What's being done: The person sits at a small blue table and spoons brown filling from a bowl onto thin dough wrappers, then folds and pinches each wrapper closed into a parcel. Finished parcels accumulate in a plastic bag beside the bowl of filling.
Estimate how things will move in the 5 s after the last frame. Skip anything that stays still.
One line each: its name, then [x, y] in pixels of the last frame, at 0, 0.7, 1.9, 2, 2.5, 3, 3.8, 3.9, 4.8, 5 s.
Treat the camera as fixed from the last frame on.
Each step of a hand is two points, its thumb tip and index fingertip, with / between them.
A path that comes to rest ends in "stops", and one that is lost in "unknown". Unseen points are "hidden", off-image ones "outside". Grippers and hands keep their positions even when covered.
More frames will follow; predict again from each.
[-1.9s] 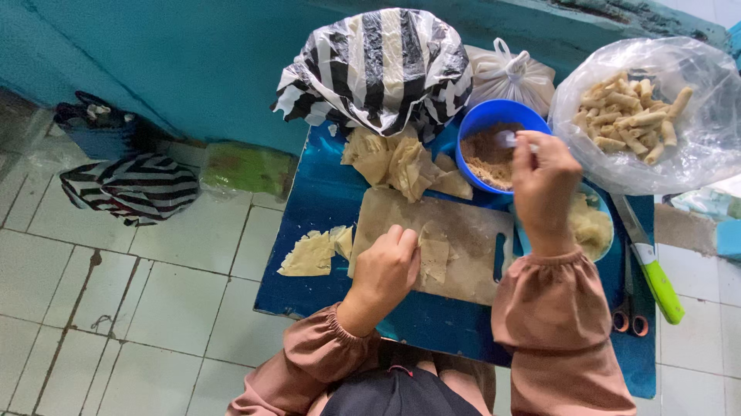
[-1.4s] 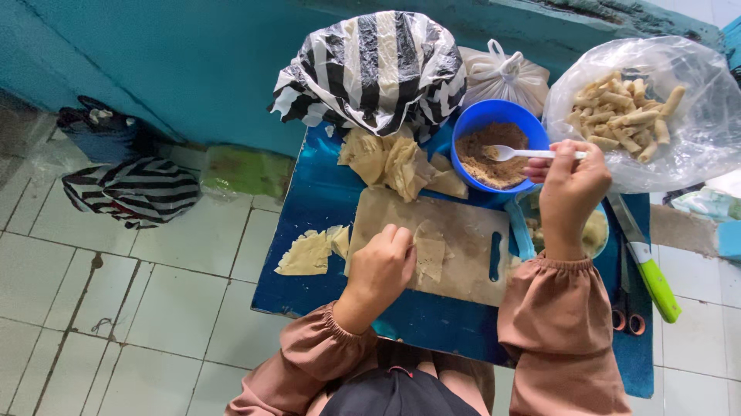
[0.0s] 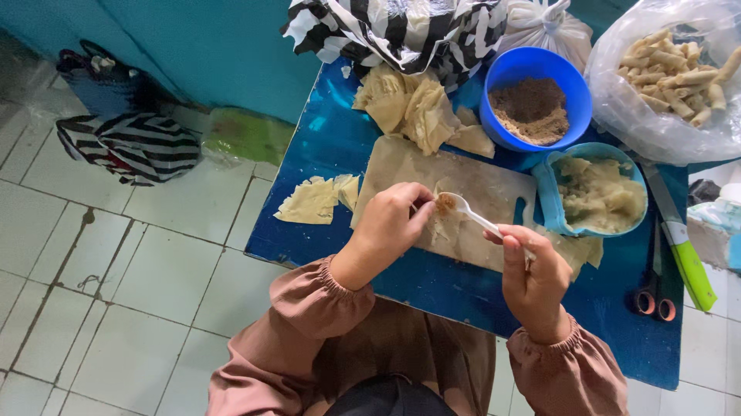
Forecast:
white plastic spoon: [480, 221] [581, 124] [570, 116] stops
thin dough wrapper: [442, 220] [447, 212] [447, 223] [448, 221] [447, 218] [447, 206] [438, 200] stops
left hand: [434, 204]/[430, 201] [439, 208]/[433, 207] [439, 212]/[431, 209] [440, 212]/[431, 209] [443, 212]/[433, 206] [430, 223]/[438, 210] [422, 220]/[421, 212] [424, 210]/[422, 203] [429, 202]/[425, 197] [433, 192]/[430, 186]
right hand: [507, 235]/[508, 226] [614, 112]/[620, 109] [464, 223]/[473, 219] [467, 219]/[475, 216] [459, 212]/[464, 203] [455, 218]/[458, 216] [442, 213]/[444, 208] [442, 209]/[448, 207] [449, 215]/[451, 204] [450, 209]/[454, 202]

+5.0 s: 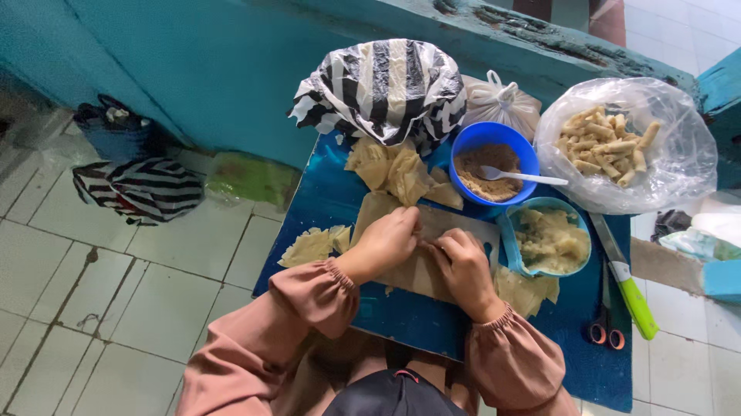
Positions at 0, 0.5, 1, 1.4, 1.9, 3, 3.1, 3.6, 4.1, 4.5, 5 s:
thin dough wrapper: [424, 239] [419, 241] [422, 229] [474, 195] hidden hidden hidden hidden hidden hidden hidden
small thin dough wrapper: [340, 237] [340, 237] [340, 237] [340, 237] [340, 237] [358, 214] [358, 217] [362, 221] [368, 223] [386, 216] [349, 228]
ragged thin dough wrapper: [308, 247] [308, 247] [308, 247] [308, 247] [308, 247] [308, 247] [308, 247] [308, 247] [308, 247] [308, 247] [324, 248]
left hand: [417, 233]/[415, 228] [411, 242]/[409, 236] [405, 241]/[414, 212] [353, 250]/[350, 220] [310, 245]/[306, 227] [322, 236]/[315, 222] [339, 236]/[331, 219] [349, 225]/[356, 217] [352, 220]/[356, 210] [321, 225]/[320, 210] [323, 239]/[313, 237]
right hand: [431, 249]/[434, 244] [428, 249]/[432, 242] [436, 253]/[430, 226] [480, 211]/[484, 199] [457, 217]/[451, 217] [383, 202]/[373, 193] [379, 204]/[369, 196] [373, 194]/[359, 195] [390, 212]/[384, 209] [402, 202]/[399, 197] [361, 225]/[363, 215]

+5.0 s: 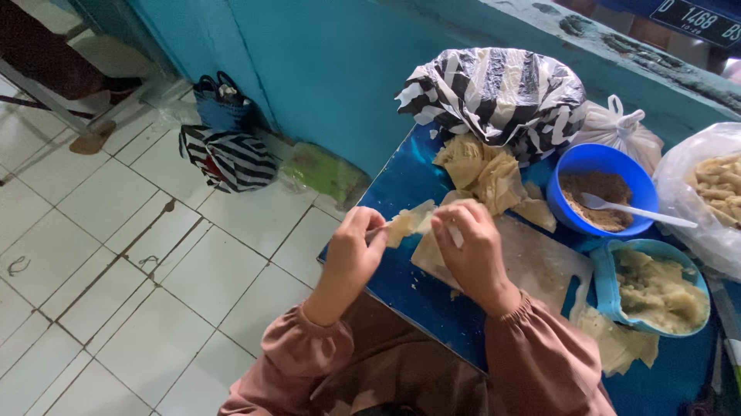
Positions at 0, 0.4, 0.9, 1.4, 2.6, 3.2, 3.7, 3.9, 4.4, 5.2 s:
ragged thin dough wrapper: [399, 226] [433, 228] [425, 248] [423, 249] [423, 230] [379, 234] [385, 238] [385, 238] [383, 236] [478, 291]
torn thin dough wrapper: hidden hidden hidden hidden hidden [460, 234] [474, 252] [467, 272] [537, 293] [568, 289]
left hand: [388, 228]/[379, 224] [426, 250]/[424, 239] [423, 244]/[417, 234] [416, 240]/[416, 236] [395, 226]/[400, 224] [375, 216]/[379, 209] [458, 251]/[476, 258] [461, 268]/[470, 268] [429, 257]/[426, 239] [467, 274]/[468, 263]
right hand: [432, 223]/[436, 213] [440, 231]/[431, 230] [436, 231]/[429, 236] [436, 238]/[428, 237] [450, 237]/[457, 216] [482, 233]/[478, 219] [461, 295]/[453, 287] [489, 311]/[486, 299] [550, 305]/[562, 291] [491, 292]/[492, 285]

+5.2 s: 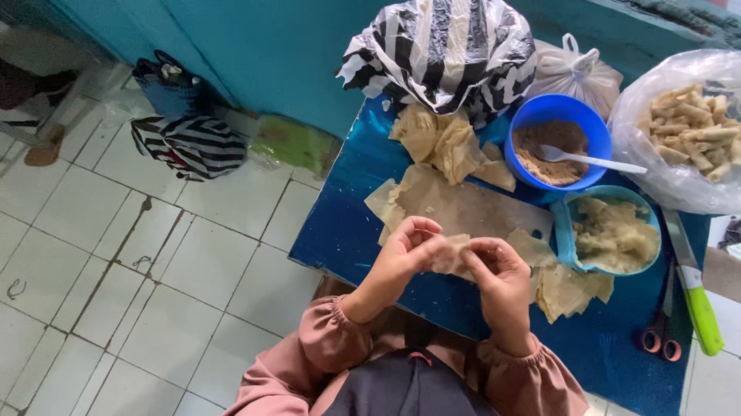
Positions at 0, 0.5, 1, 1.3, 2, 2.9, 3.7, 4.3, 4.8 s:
small thin dough wrapper: [384, 201] [384, 201] [399, 196] [449, 233] [449, 270] [454, 272] [464, 250] [464, 246] [462, 240]
ragged thin dough wrapper: [453, 254] [453, 241] [462, 234] [462, 234] [462, 234] [462, 234] [462, 234] hidden hidden
left hand: [440, 241]/[441, 229] [418, 215]/[427, 197] [396, 198]/[389, 193] [436, 236]/[441, 220] [442, 262]/[445, 249] [442, 260]/[456, 253] [447, 232]/[444, 214] [443, 228]/[438, 220] [445, 230]/[437, 226]
right hand: [465, 252]/[466, 245] [468, 241]/[471, 238] [485, 240]/[487, 231] [452, 234]/[458, 227] [462, 272]/[457, 252] [464, 276]/[464, 268] [484, 250]/[499, 231] [561, 263]/[575, 256] [495, 251]/[473, 210]

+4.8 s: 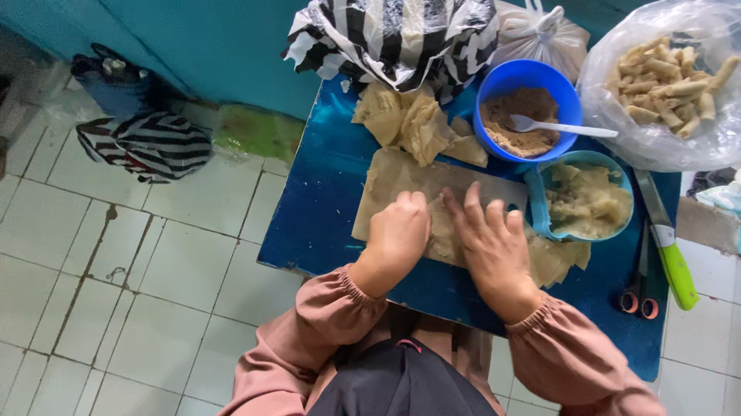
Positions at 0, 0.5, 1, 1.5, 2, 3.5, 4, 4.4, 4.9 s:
white plastic spoon: [560, 127] [560, 127] [560, 127] [558, 129] [539, 119] [461, 250] [559, 135] [551, 135] [551, 135]
small thin dough wrapper: [440, 223] [440, 223] [440, 229] [439, 228] [443, 230] [442, 228] [448, 229] [452, 230] [454, 230]
left hand: [424, 212]/[415, 209] [417, 211]/[415, 206] [419, 212]/[416, 205] [419, 208]/[414, 206] [427, 218]/[422, 213] [425, 221]/[423, 191] [433, 223]/[435, 200] [435, 226]/[434, 211] [438, 231]/[436, 222]
right hand: [475, 229]/[449, 189] [469, 227]/[445, 190] [544, 252]/[559, 216] [585, 135]/[607, 123] [573, 111]/[556, 114] [487, 293]/[477, 272] [576, 161]/[576, 148] [478, 225]/[484, 223] [478, 220]/[483, 215]

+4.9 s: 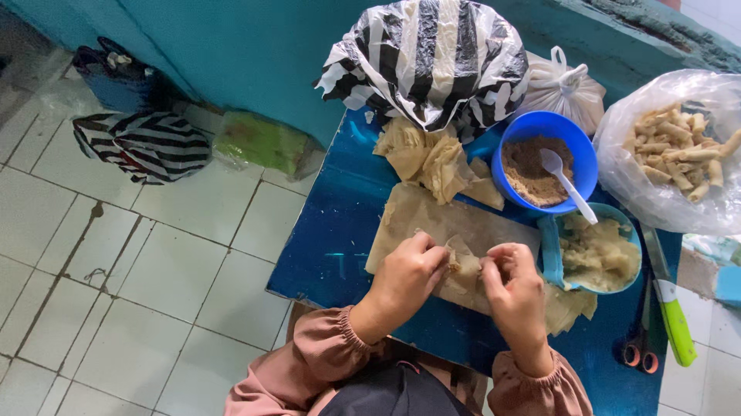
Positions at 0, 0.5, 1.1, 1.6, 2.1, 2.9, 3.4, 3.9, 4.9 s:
small thin dough wrapper: [462, 266] [456, 264] [454, 257] [451, 255] [449, 256] [449, 246] [452, 243] [446, 231] hidden
left hand: [446, 266]/[445, 257] [444, 265]/[444, 254] [439, 285]/[441, 267] [433, 263]/[438, 258] [443, 256]/[440, 248] [444, 240]/[440, 234] [430, 260]/[437, 245] [403, 238]/[415, 200] [396, 262]/[398, 238]
right hand: [486, 258]/[490, 253] [470, 262]/[475, 247] [463, 271]/[467, 266] [450, 282]/[454, 269] [454, 256]/[462, 253] [462, 256]/[461, 247] [462, 266]/[458, 244] [451, 248]/[455, 219] [488, 285]/[502, 267]

